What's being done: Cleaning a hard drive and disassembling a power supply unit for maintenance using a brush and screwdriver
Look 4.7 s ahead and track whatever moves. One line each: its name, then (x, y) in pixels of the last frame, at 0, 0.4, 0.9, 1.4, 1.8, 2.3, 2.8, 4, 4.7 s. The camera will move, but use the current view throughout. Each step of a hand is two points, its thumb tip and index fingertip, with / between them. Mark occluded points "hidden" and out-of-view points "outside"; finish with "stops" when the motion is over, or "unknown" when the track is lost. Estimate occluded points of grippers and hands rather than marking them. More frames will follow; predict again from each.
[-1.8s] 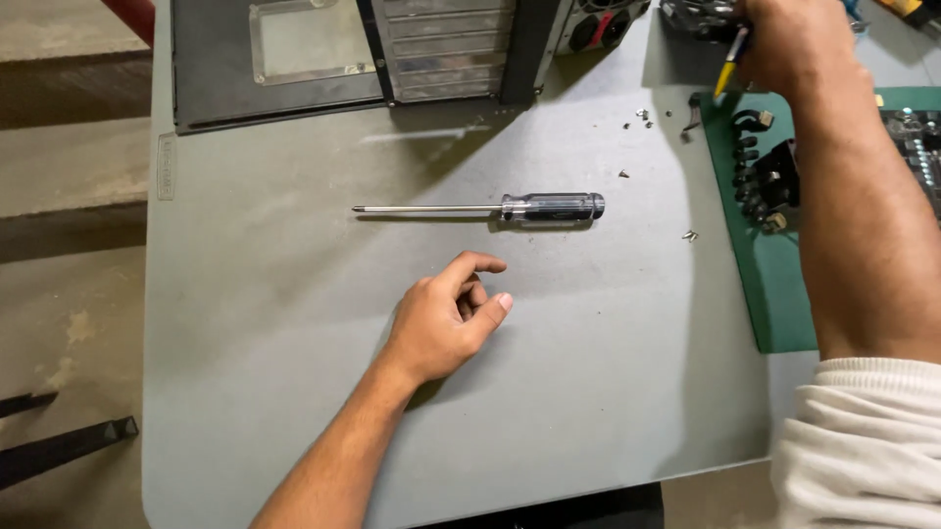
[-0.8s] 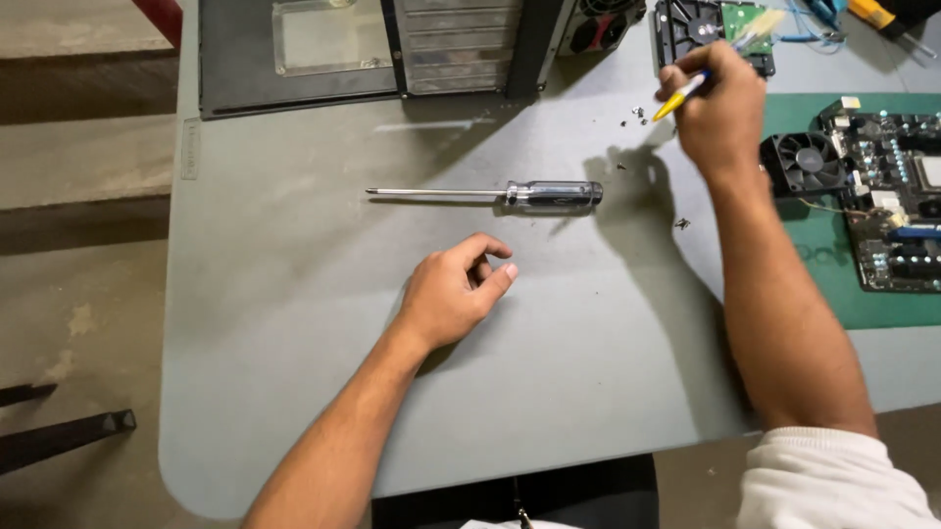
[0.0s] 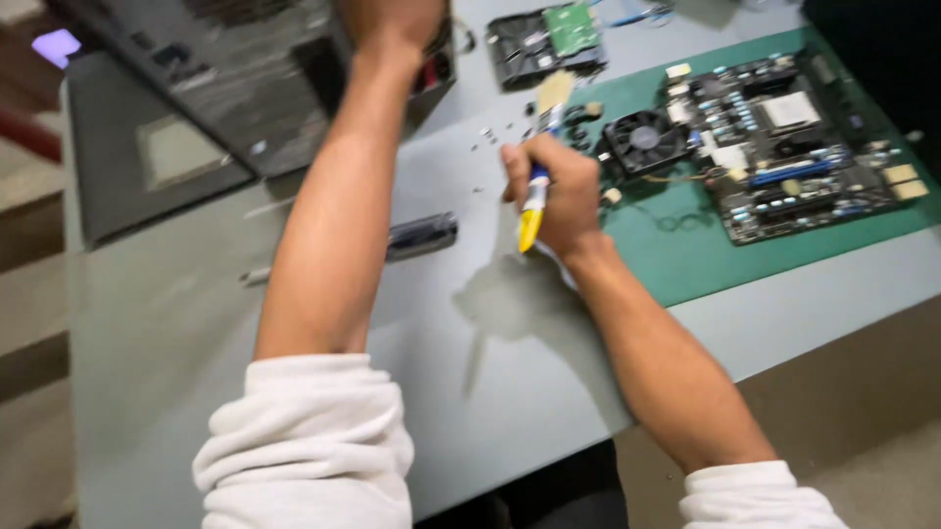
blue and yellow paintbrush: (541, 165) (550, 157) (560, 153) (581, 150) (492, 193) (487, 238) (504, 241) stops
gray power supply unit with cables: (429, 51) (422, 42) (435, 30) (450, 128) (303, 411) (261, 432) (200, 487) stops
screwdriver with clear dark handle: (397, 242) (397, 242) (397, 242) (397, 242) (397, 242) (397, 242) (392, 231) (507, 125) (353, 211)
left hand: (492, 4)/outside (558, 6)/outside (549, 1)/outside (359, 154)/(251, 20) outside/(125, 437) (183, 501)/(176, 450) (218, 453)/(201, 421) (329, 271)/(380, 260) (324, 291)/(347, 283)
right hand: (505, 145)/(509, 182) (522, 135)/(522, 169) (533, 129)/(532, 158) (577, 124)/(564, 137) (474, 232)/(467, 217) (502, 279)/(466, 237) (438, 240)/(431, 208) (529, 142)/(501, 89) (365, 124)/(383, 145)

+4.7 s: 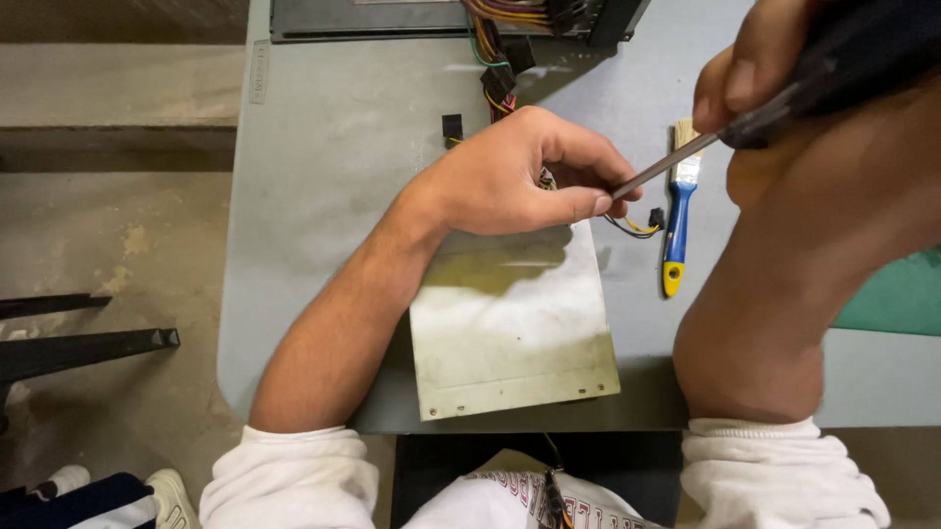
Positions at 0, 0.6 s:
screwdriver with clear dark handle: (743, 129) (699, 131)
right hand: (907, 31)/(799, 65) (812, 83)/(702, 47)

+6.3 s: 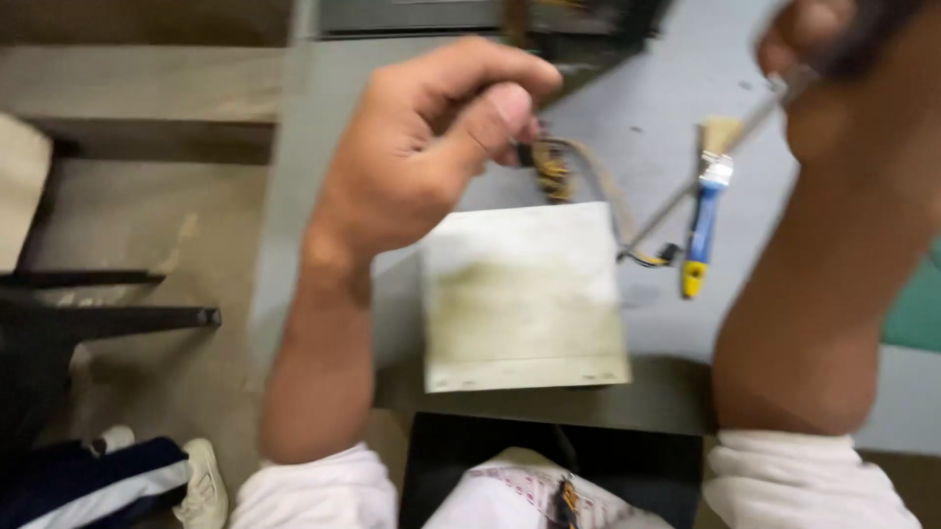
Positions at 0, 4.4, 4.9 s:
left hand: (520, 102)/(551, 88) (480, 213)/(464, 222) (634, 117)/(628, 126)

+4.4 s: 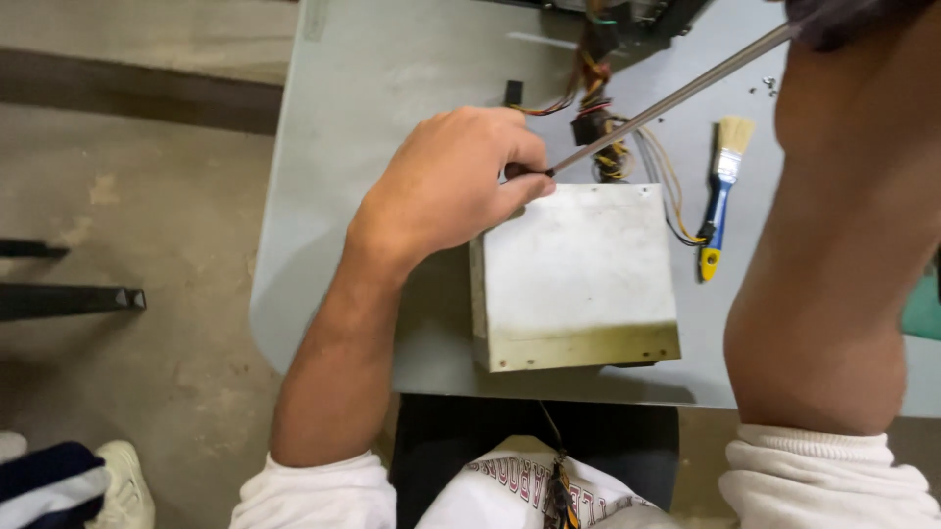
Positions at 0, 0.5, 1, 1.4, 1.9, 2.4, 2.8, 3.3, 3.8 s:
screwdriver with clear dark handle: hidden hidden outside outside outside outside outside outside (926, 359)
left hand: (544, 187)/(524, 196) (684, 108)/(674, 117) (685, 94)/(666, 86) (646, 377)/(662, 302) (726, 373)/(760, 351) (706, 361)/(745, 353) (715, 373)/(751, 371) (730, 382)/(775, 367) (747, 385)/(739, 358)

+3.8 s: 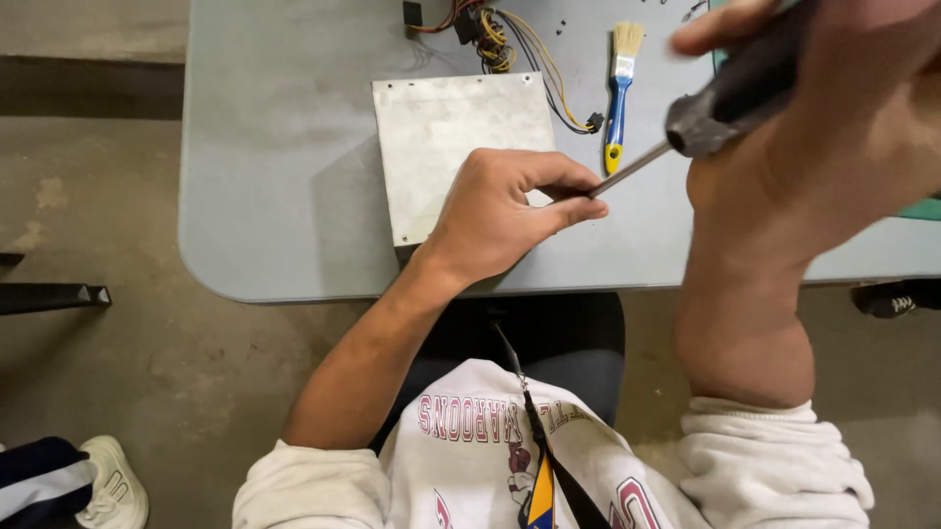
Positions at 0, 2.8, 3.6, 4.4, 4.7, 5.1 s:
screwdriver with clear dark handle: (694, 126) (696, 96) (670, 126) (695, 112) (724, 86) (851, 84)
left hand: (605, 215)/(597, 195) (623, 198)/(592, 188) (614, 201)/(602, 188) (605, 204)/(574, 189) (559, 209)/(548, 206) (568, 15)/(572, 14)
right hand: outside/(804, 31) outside/(859, 27) outside outside/(776, 52) outside/(798, 29) outside

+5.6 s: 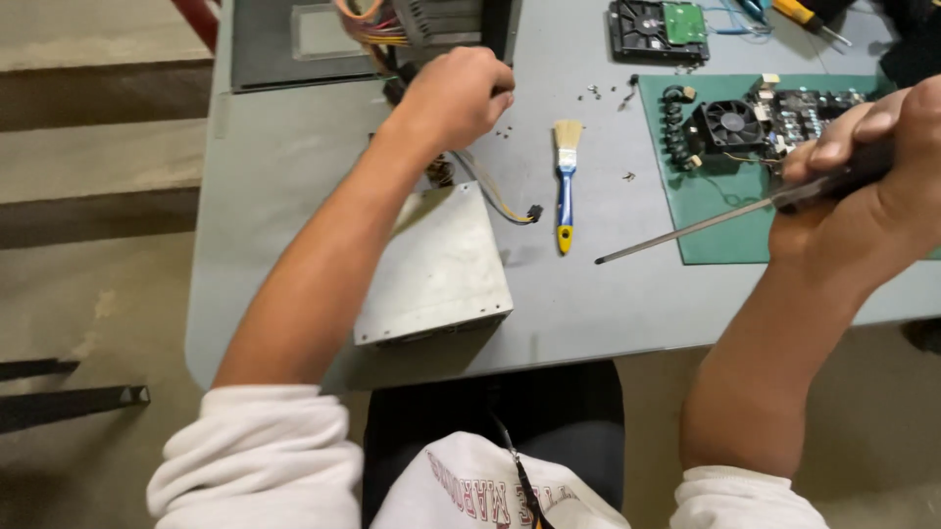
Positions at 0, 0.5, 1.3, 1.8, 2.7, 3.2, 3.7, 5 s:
screwdriver with clear dark handle: (787, 198) (428, 274) (307, 329) (306, 340) (275, 337) (291, 335) (305, 325) (389, 259)
left hand: (507, 97)/(503, 98) (387, 297)/(406, 257) (373, 336)/(390, 310) (369, 339)/(387, 326) (395, 330)/(363, 324) (367, 339)/(348, 316) (340, 326)/(360, 296) (387, 334)/(388, 333)
right hand: (923, 95)/(867, 132) (556, 179)/(478, 151) (264, 214)/(360, 195) (329, 316)/(350, 237) (252, 300)/(319, 240) (232, 261)/(274, 202) (226, 238)/(281, 170) (345, 148)/(399, 197)

